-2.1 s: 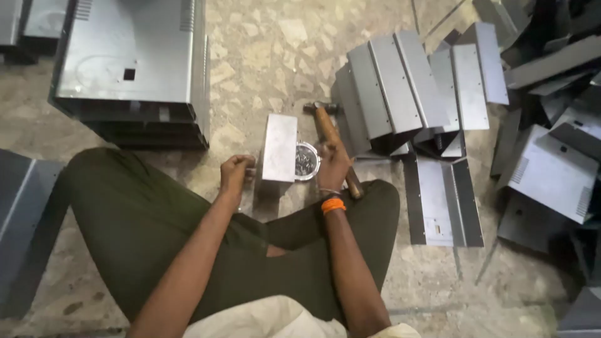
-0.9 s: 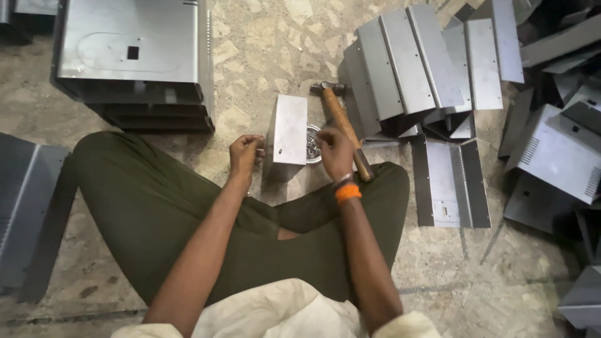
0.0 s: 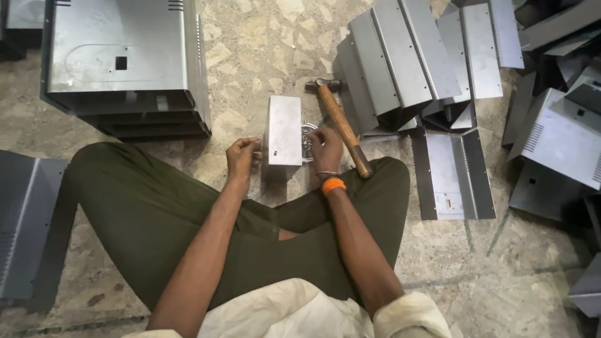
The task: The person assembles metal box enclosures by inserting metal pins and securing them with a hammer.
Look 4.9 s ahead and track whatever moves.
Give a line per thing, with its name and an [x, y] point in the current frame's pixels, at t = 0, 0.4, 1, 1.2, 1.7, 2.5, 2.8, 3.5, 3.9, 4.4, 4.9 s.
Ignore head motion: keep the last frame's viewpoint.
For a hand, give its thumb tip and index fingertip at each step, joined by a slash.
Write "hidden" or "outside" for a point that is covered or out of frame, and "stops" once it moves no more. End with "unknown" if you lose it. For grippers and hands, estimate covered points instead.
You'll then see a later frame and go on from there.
vented gray metal cover: [454, 175] [454, 175] [454, 175] [454, 175] [454, 175] [479, 179] [507, 140] [286, 72] [283, 93] [282, 98] [284, 98]
left hand: [257, 144]/[258, 142] [260, 145]/[261, 143] [260, 144]/[261, 141] [260, 144]/[261, 140] [257, 144]/[259, 141] [255, 144]/[255, 140] [247, 134]/[246, 132] [247, 108]/[251, 93] [244, 125]/[249, 110] [246, 130]/[247, 113] [248, 132]/[248, 112]
right hand: [311, 136]/[313, 135] [291, 135]/[292, 125] [291, 136]/[295, 117] [296, 138]/[303, 116] [435, 163]/[440, 159] [460, 201]/[471, 198] [495, 179]/[505, 182] [333, 130]/[339, 113] [316, 157]/[329, 136] stops

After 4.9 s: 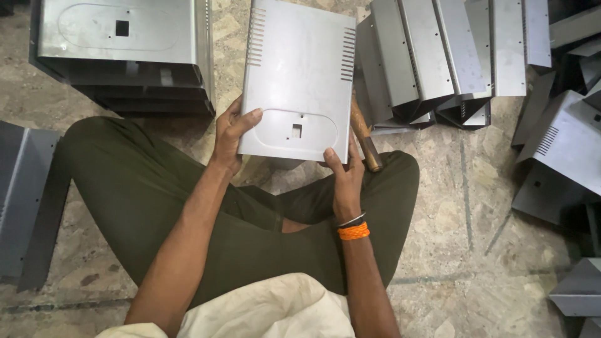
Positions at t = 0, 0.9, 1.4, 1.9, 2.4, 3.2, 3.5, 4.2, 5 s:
wooden-handled hammer: [362, 130] [362, 130] [357, 114] [389, 105] [343, 178] [346, 162] [351, 168] [340, 169] [544, 150]
vented gray metal cover: [298, 81] [297, 82] [301, 85] [299, 86] [295, 87] [292, 86] [294, 89] stops
right hand: [327, 150]/[343, 128] [332, 147]/[344, 129] [352, 131]/[364, 122] [371, 135]/[370, 129] [323, 204]/[338, 187] [334, 183]/[339, 182] [333, 194]/[336, 185] [333, 191]/[340, 191] [466, 154]/[448, 156]

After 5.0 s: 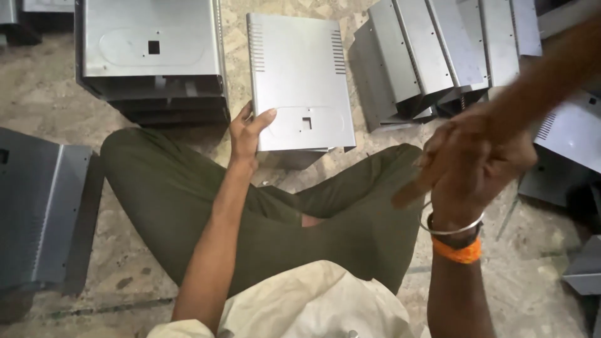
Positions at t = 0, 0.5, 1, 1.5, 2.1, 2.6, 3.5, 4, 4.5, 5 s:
wooden-handled hammer: [531, 94] [376, 120] [360, 124] hidden hidden [337, 108] stops
vented gray metal cover: [300, 84] [302, 87] [304, 84] [314, 65] outside outside [114, 10] stops
left hand: [272, 113]/[266, 98] [274, 113]/[267, 99] [270, 111]/[271, 100] [251, 95]/[259, 76] [274, 71]/[273, 42] [85, 48]/outside [217, 92]/[215, 78] [267, 121]/[266, 112] stops
right hand: [465, 119]/[448, 124] [363, 126]/[367, 141] [359, 136]/[368, 124] [354, 104]/[357, 93] [328, 54]/[327, 16] [225, 41]/[232, 20] [311, 60]/[307, 54] [322, 133]/[321, 123] [312, 124]/[310, 119] [319, 119]/[322, 106]

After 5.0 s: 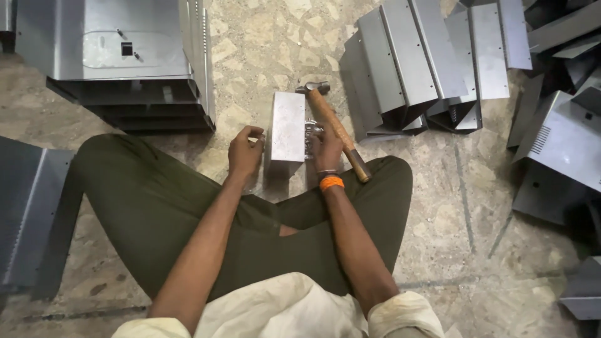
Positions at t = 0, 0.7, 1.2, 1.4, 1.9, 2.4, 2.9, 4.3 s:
vented gray metal cover: [439, 47] [439, 47] [439, 47] [439, 47] [439, 47] [439, 47] [439, 47] [423, 59]
small metal pin: hidden hidden hidden [309, 150] [296, 132] [297, 133] [289, 133] [289, 133]
right hand: [313, 136]/[317, 123] [293, 166]/[277, 162] [293, 151]/[296, 135] [301, 151]/[305, 145] [297, 140]/[291, 132] [296, 137]/[303, 118] [413, 120]/[431, 119] [419, 94]/[421, 100]

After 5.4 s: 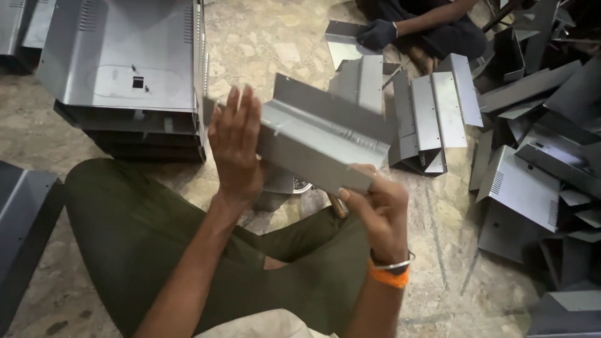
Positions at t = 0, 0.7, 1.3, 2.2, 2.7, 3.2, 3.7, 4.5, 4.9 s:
vented gray metal cover: [319, 136] [297, 95] [281, 124] [278, 135] [279, 136] [280, 135] stops
left hand: [254, 133]/[255, 98] [262, 124]/[248, 110] [243, 151]/[247, 137] [241, 162]/[241, 141] [241, 162]/[243, 143] [242, 161]/[245, 143] [244, 161]/[248, 144] stops
right hand: [348, 191]/[346, 181] [328, 166]/[359, 129] [311, 186]/[329, 154] [307, 194]/[324, 160] stops

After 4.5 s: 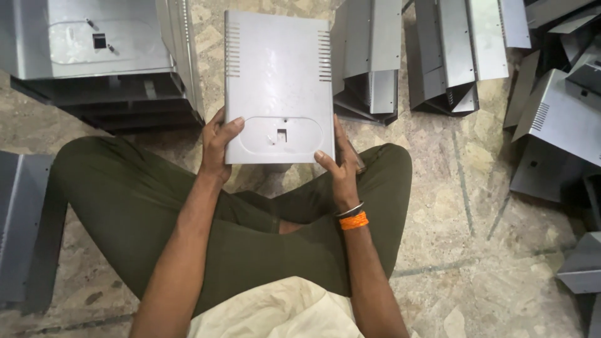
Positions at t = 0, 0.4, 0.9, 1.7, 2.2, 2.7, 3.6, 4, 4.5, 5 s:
wooden-handled hammer: [356, 160] [356, 160] [356, 160] hidden hidden [343, 129] [395, 89] [376, 155] [338, 183] [335, 186]
right hand: [317, 155]/[335, 115] [317, 154]/[335, 115] [405, 40]/[435, 22] [318, 141]/[331, 115] [321, 142]/[333, 116] [335, 122]/[350, 115] [366, 133]/[372, 125] [354, 173]/[363, 169] [323, 205]/[332, 201] [321, 206]/[331, 205]

